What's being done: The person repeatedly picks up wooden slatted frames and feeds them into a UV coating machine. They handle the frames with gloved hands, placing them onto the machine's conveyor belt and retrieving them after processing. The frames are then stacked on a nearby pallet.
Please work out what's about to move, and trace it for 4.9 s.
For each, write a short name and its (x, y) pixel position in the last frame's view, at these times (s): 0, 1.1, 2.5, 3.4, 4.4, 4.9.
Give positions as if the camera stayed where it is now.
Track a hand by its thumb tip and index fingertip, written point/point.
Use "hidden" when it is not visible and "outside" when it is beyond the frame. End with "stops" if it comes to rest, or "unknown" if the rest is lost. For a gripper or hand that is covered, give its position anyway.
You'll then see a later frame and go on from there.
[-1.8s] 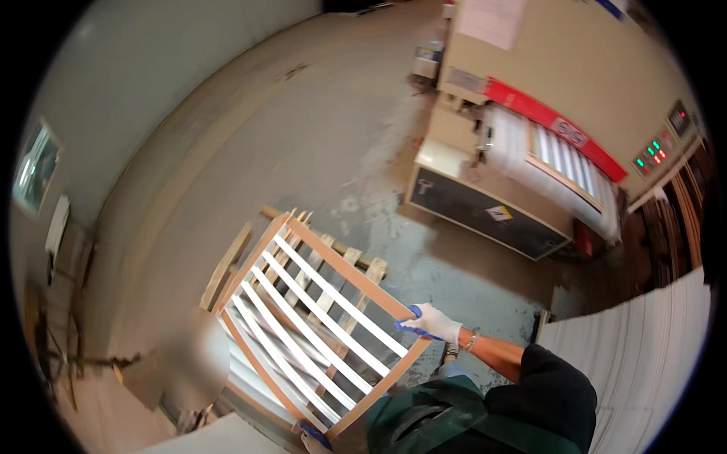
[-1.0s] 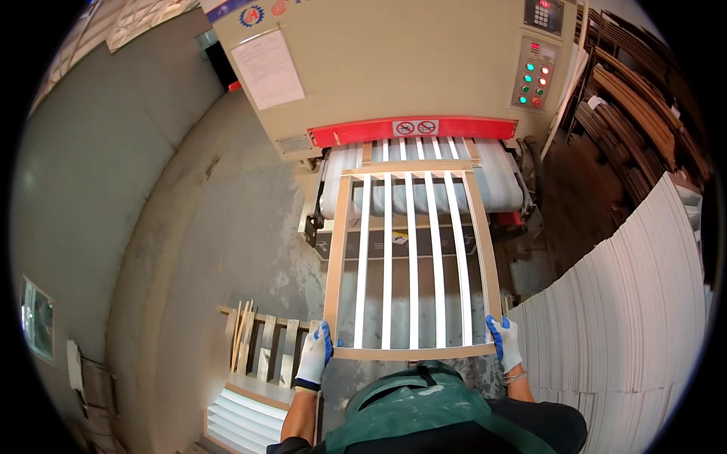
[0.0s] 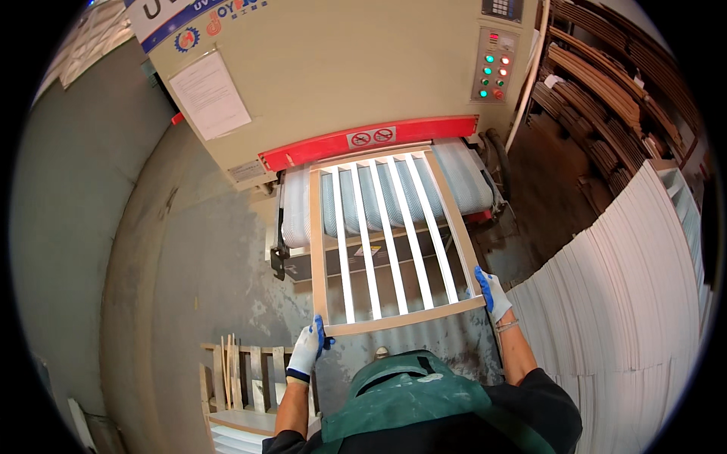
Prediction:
wooden frame with white slats: (389, 235) (388, 226) (406, 268) (407, 263) (400, 223) (392, 213)
wooden frame with white slats: (389, 237) (388, 189) (388, 189) (388, 189) hidden hidden
left hand: (319, 316)/(331, 337) (330, 304)/(334, 306) (338, 367)/(337, 352) (344, 352)/(342, 358) (331, 353)/(337, 351) (332, 411)/(326, 400)
right hand: (478, 267)/(470, 276) (474, 263)/(473, 264) (494, 315)/(490, 315) (494, 303)/(489, 310) (482, 249)/(475, 255) (490, 225)/(479, 231)

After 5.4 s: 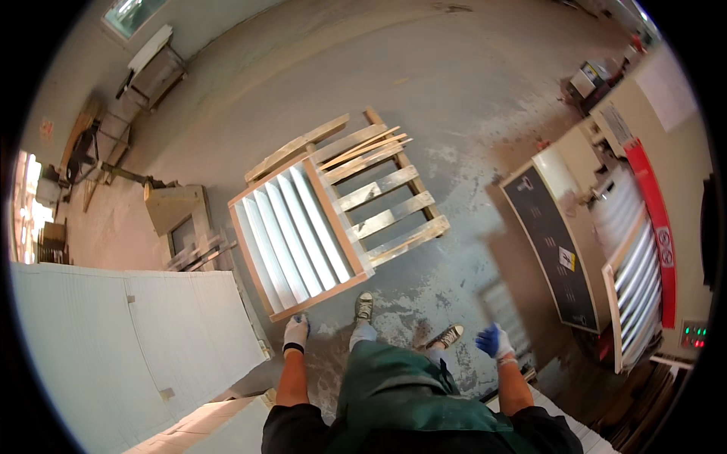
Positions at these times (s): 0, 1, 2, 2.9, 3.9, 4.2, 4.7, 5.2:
wooden frame with white slats: (295, 236) (299, 233) (620, 331) (641, 316) (644, 314) (633, 324) (623, 343) (616, 348)
wooden frame with white slats: hidden (283, 224) (656, 372) (666, 340) (678, 315) stops
left hand: (305, 317)/(298, 315) (273, 315)/(284, 314) (538, 302)/(521, 300) (578, 284)/(553, 299) (581, 291)/(569, 291) (553, 297)/(553, 291) (534, 316)/(545, 306) (534, 324)/(536, 315)
right hand: (496, 321)/(485, 328) (370, 252)/(375, 257) (569, 407)/(566, 406) (600, 385)/(594, 383) (598, 385)/(596, 381) (585, 397)/(583, 394) (571, 413)/(568, 410) (563, 418)/(560, 413)

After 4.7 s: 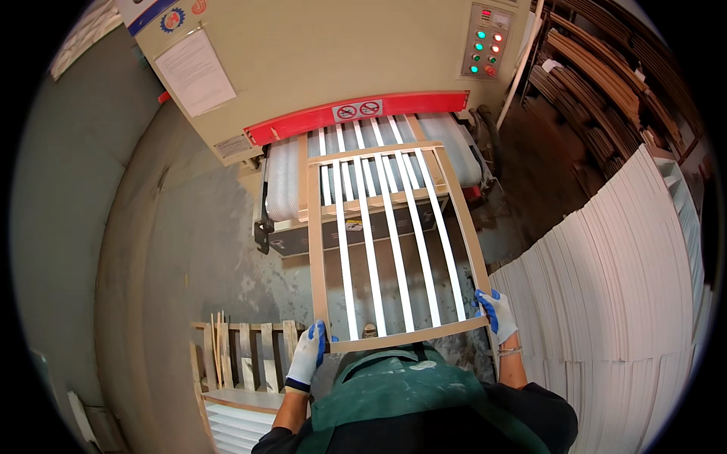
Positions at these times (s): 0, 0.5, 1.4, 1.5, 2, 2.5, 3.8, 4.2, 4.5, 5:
wooden frame with white slats: (394, 241) (399, 250) (398, 247) (398, 242) (394, 219) (390, 205) (394, 139) stops
wooden frame with white slats: (241, 429) (241, 429) (241, 429) (241, 429) (241, 429) (241, 429) (241, 429) outside outside outside
wooden frame with white slats: hidden hidden hidden hidden hidden hidden hidden hidden (234, 450) (214, 449)
left hand: (321, 339)/(320, 324) (326, 344)/(324, 334) (327, 346)/(325, 331) (329, 341)/(325, 330) (321, 309)/(325, 314) (311, 322)/(321, 322) outside outside outside outside
right hand: (481, 293)/(478, 294) (482, 304)/(478, 303) (483, 297)/(478, 298) (485, 289)/(479, 292) (481, 260)/(474, 269) (471, 235)/(467, 243) (330, 379)/(336, 380) (291, 408)/(297, 399) (281, 402)/(292, 398) (283, 406)/(294, 404)

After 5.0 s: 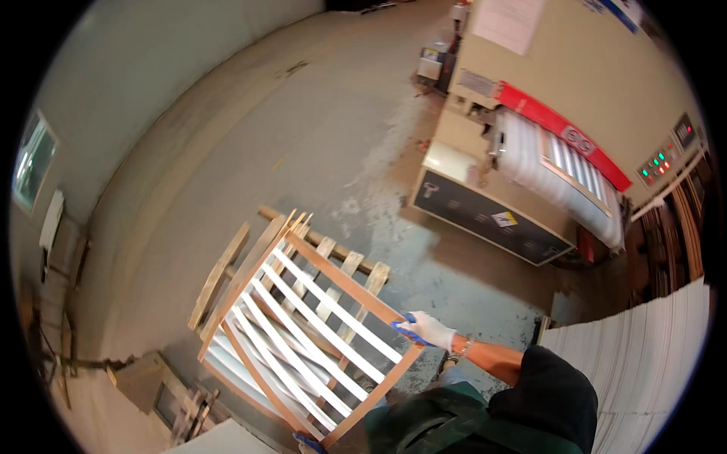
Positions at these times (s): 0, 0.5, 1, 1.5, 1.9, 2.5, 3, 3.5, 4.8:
wooden frame with white slats: (316, 331) (599, 228) (619, 229) (619, 208) (611, 193) (604, 197) (616, 212) (613, 229) (601, 234)
wooden frame with white slats: (316, 334) (613, 230) (633, 230) (633, 207) (622, 190) (629, 179) stops
left hand: (295, 429)/(307, 420) (435, 322)/(421, 313) (504, 256)/(487, 263) (524, 237)/(511, 266) (522, 221)/(512, 247) (518, 226)/(509, 233) (509, 257)/(506, 249) (500, 281)/(504, 269) (509, 282)/(501, 282)
right hand: (399, 326)/(405, 331) (580, 304)/(576, 313) (605, 300)/(597, 307) (606, 277)/(599, 285) (606, 267)/(598, 272) (603, 268)/(596, 268) (604, 293)/(598, 298) (604, 308)/(596, 313) (598, 315)/(590, 320)

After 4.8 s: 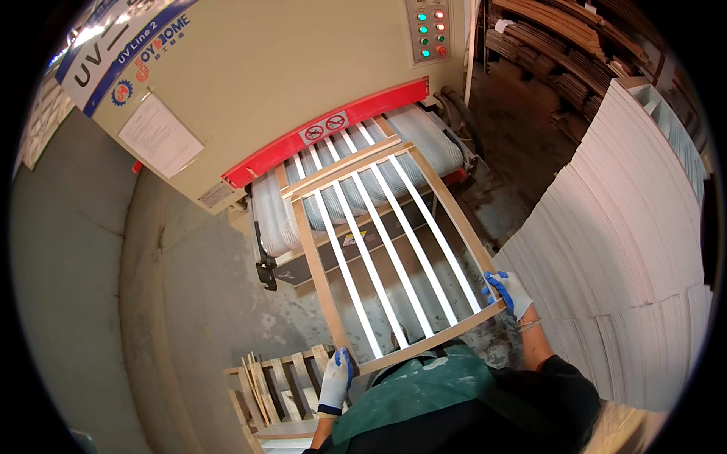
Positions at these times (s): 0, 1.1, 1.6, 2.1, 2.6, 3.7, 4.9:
wooden frame with white slats: (387, 250) (370, 209) (362, 197) (340, 177) stops
wooden frame with white slats: outside outside outside outside outside outside (370, 240)
wooden frame with white slats: hidden hidden hidden hidden hidden outside (371, 242)
left hand: (345, 358)/(345, 356) (329, 321)/(339, 322) (339, 384)/(348, 383) outside outside outside (321, 329)/(333, 338)
right hand: (489, 273)/(487, 280) (462, 220)/(463, 228) (458, 193)/(452, 195) (445, 288)/(446, 297) (339, 420)/(342, 413) (344, 402)/(349, 397) (473, 242)/(471, 250)

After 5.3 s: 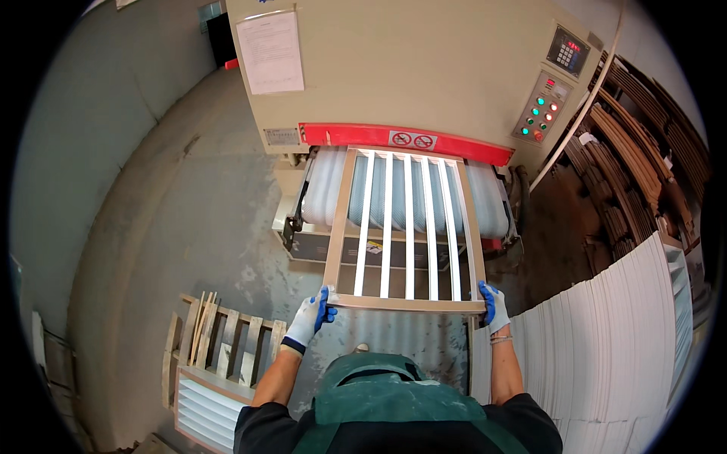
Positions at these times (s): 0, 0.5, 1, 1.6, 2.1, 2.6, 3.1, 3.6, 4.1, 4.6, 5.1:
wooden frame with white slats: (409, 225) (408, 222) (418, 249) (420, 270) (420, 279) (420, 275) (421, 271) (418, 251) (422, 237) (415, 223) (428, 204)
wooden frame with white slats: (409, 227) (427, 197) (427, 197) (427, 197) (427, 197) (427, 197) (427, 197) (427, 197) hidden hidden hidden
left hand: (325, 287)/(337, 303) (332, 288)/(331, 284) (323, 326)/(325, 311) (327, 344)/(324, 340) (323, 357)/(324, 344) (334, 351)/(331, 355) (332, 346)/(329, 347) (334, 316)/(338, 328) (319, 336)/(326, 341) (303, 393)/(304, 393) outside
right hand: (485, 284)/(478, 286) (480, 281)/(476, 282) (480, 313)/(477, 313) (482, 338)/(480, 335) (483, 348)/(480, 346) (483, 346)/(481, 344) (485, 336)/(481, 335) (493, 304)/(483, 312) (489, 281)/(481, 287) (498, 261)/(491, 259) (406, 352)/(410, 360)

